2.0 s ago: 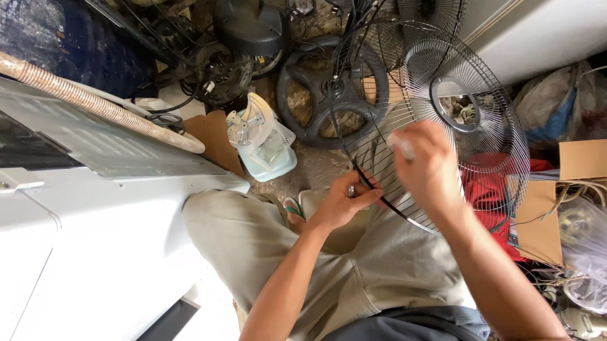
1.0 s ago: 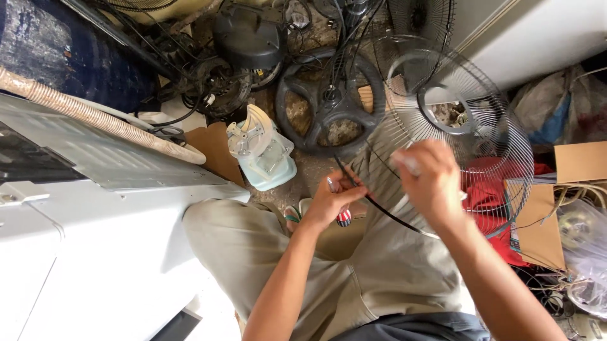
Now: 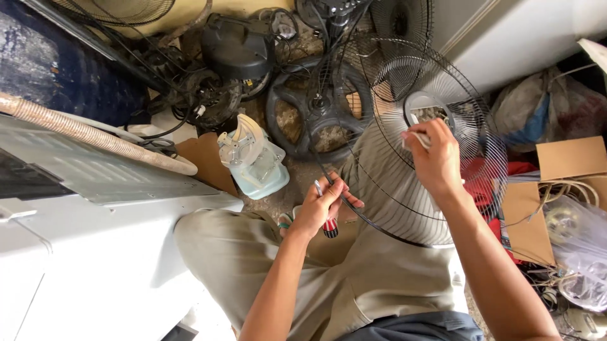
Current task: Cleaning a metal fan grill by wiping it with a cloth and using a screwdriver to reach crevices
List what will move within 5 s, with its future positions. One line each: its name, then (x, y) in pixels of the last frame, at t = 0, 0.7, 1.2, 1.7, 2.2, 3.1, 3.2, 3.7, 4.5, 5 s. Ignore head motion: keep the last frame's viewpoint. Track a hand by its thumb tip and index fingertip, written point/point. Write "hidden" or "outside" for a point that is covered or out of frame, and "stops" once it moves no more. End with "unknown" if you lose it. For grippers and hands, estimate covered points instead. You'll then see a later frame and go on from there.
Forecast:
white cloth: (417, 140) (376, 157) (388, 147) (367, 166) (377, 143) (388, 135) (399, 125) (396, 165) (383, 188) (382, 185)
screwdriver with red, white and black handle: (328, 220) (322, 208) stops
left hand: (341, 182)/(346, 190) (329, 168)/(332, 168) (337, 179)/(336, 176) (330, 187)/(327, 185) (334, 176)/(331, 167) (333, 175)/(330, 167) (332, 175)/(329, 167) (330, 173)/(327, 165) (330, 173)/(327, 166) (334, 177)/(331, 170)
right hand: (403, 134)/(412, 130) (382, 166)/(371, 160) (385, 148)/(380, 141) (310, 164)/(315, 165) (374, 140)/(370, 135) (411, 141)/(393, 133) (421, 133)/(408, 125) (386, 171)/(388, 165) (393, 199)/(390, 192) (392, 192)/(389, 185)

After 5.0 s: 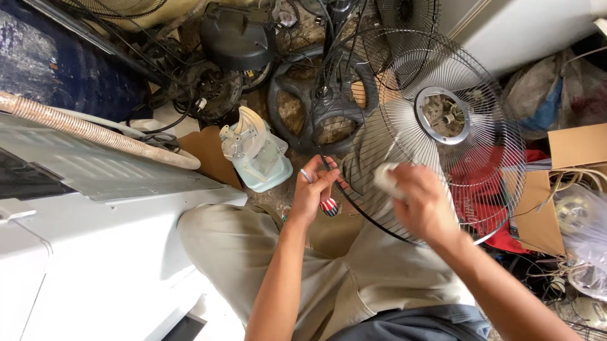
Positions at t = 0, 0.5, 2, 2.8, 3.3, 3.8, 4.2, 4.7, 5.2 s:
black wire fan grill: (424, 133) (431, 129) (410, 134) (414, 133) (413, 129) (404, 132) (399, 134) (403, 132) (405, 133)
white cloth: (387, 179) (373, 196) (387, 123) (378, 125) (391, 122) (396, 116) (393, 115) (387, 118) (381, 120)
screwdriver with red, white and black handle: (325, 202) (327, 197) (329, 208) (328, 207) (338, 182) (353, 180) (351, 180) (349, 180) (343, 179)
left hand: (338, 171)/(334, 164) (322, 161)/(334, 148) (343, 176)/(342, 178) (345, 177)/(344, 180) (340, 153)/(346, 141) (359, 145)/(359, 138) (354, 145)/(355, 139) (351, 144)/(349, 141) (350, 147)/(346, 141)
right hand: (397, 186)/(394, 179) (377, 205)/(373, 192) (384, 134)/(387, 122) (369, 142)/(375, 125) (383, 141)/(377, 124) (382, 130)/(381, 116) (378, 128)/(379, 115) (373, 131)/(374, 120) (369, 134)/(369, 123)

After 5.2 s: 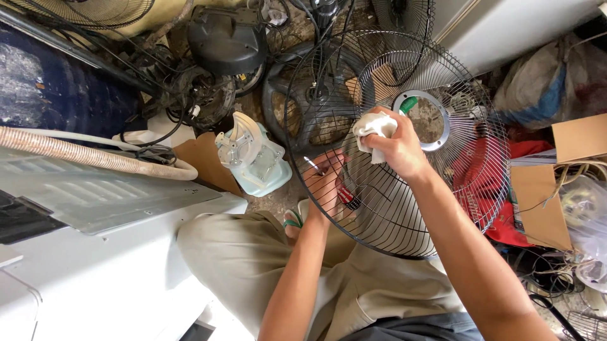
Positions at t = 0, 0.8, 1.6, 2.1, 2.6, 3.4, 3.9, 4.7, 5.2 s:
black wire fan grill: (400, 141) (418, 141) (411, 146) (403, 151) (400, 160) stops
white cloth: (375, 131) (337, 131) (354, 158) (383, 158) (394, 203) (374, 180) (372, 188) (372, 192) (367, 180)
screwdriver with red, white and black handle: (340, 189) (332, 190) (307, 182) (306, 228) (294, 213) (284, 238) (278, 221) (276, 198) (269, 216)
left hand: (345, 157)/(340, 150) (325, 151)/(325, 145) (293, 142)/(297, 136) (311, 186)/(317, 199) (279, 173)/(286, 180) (316, 225)/(309, 207) (272, 173)/(278, 176) (257, 159)/(267, 153) (268, 179)/(281, 179)
right hand: (362, 146)/(362, 134) (334, 151)/(345, 132) (350, 170)/(356, 162) (383, 162)/(382, 159) (395, 207)/(397, 203) (375, 186)/(376, 178) (376, 191)/(376, 184) (374, 202)/(373, 195) (366, 187)/(363, 184)

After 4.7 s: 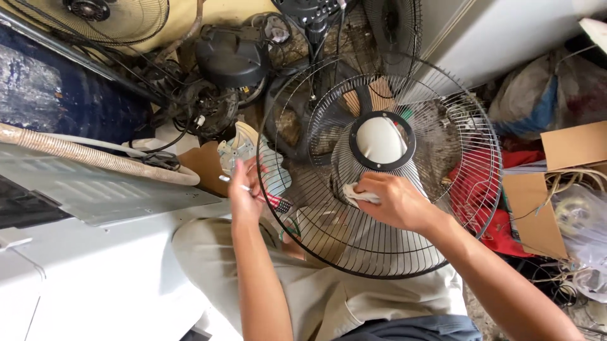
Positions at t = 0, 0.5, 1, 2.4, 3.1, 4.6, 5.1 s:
white cloth: (358, 194) (353, 182) (346, 158) (392, 120) (368, 170) (398, 130) (418, 131)
screwdriver with red, white and black handle: (268, 199) (261, 215) (273, 230) (279, 217) (286, 213) stops
left hand: (251, 161)/(261, 157) (260, 180)/(274, 182) (286, 197)/(286, 202) (269, 185)/(264, 194) (269, 184)/(263, 197) (277, 187)/(270, 200) (279, 188)/(270, 200)
right hand: (361, 203)/(359, 197) (353, 189)/(350, 186) (347, 167)/(345, 158) (389, 132)/(392, 124) (368, 182)/(372, 178) (393, 145)/(397, 138) (413, 141)/(418, 141)

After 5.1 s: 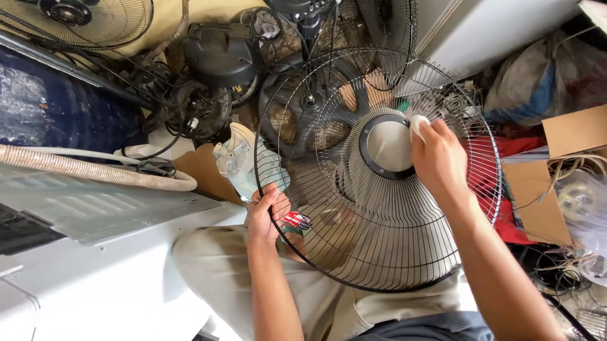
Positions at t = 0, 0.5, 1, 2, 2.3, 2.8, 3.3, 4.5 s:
white cloth: (418, 126) (330, 165) (319, 137) (345, 68) (275, 143) (297, 91) (371, 159) (409, 132)
left hand: (278, 191)/(270, 204) (276, 191)/(267, 203) (283, 192)/(271, 204) (291, 191)/(275, 203) (290, 192)/(277, 204) (290, 190)/(277, 203) (286, 187)/(278, 196) (276, 184)/(271, 199)
right hand: (414, 137)/(419, 136) (336, 173)/(329, 173) (330, 153)/(321, 148) (360, 81)/(349, 75) (271, 163)/(258, 162) (312, 93)/(293, 92) (389, 182)/(374, 180) (411, 137)/(407, 128)

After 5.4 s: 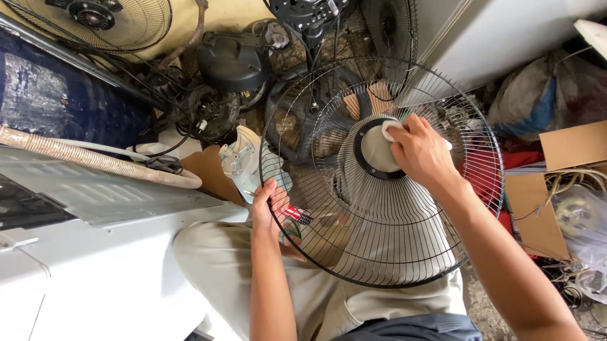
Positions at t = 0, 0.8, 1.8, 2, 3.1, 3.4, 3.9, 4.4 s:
black wire fan grill: (382, 169) (383, 168) (384, 168) (384, 168) (393, 164) (395, 161) (396, 161) (391, 160)
white cloth: (392, 131) (380, 98) (392, 160) (397, 179) (338, 188) (393, 195) (339, 177) (340, 172)
screwdriver with red, white and black handle: (291, 211) (292, 214) (285, 219) (280, 234) (280, 207) (285, 202) (298, 204) (300, 209)
left hand: (275, 182)/(270, 198) (278, 184)/(273, 200) (286, 190)/(286, 188) (288, 199)/(290, 206) (277, 172)/(279, 161) (277, 171)/(278, 157) (290, 167)/(293, 157) (299, 174)/(292, 182)
right hand: (396, 146)/(392, 140) (387, 114)/(382, 104) (372, 200)/(366, 189) (384, 216)/(377, 210) (356, 219)/(339, 189) (392, 190)/(393, 174) (341, 189)/(341, 180) (344, 180)/(343, 175)

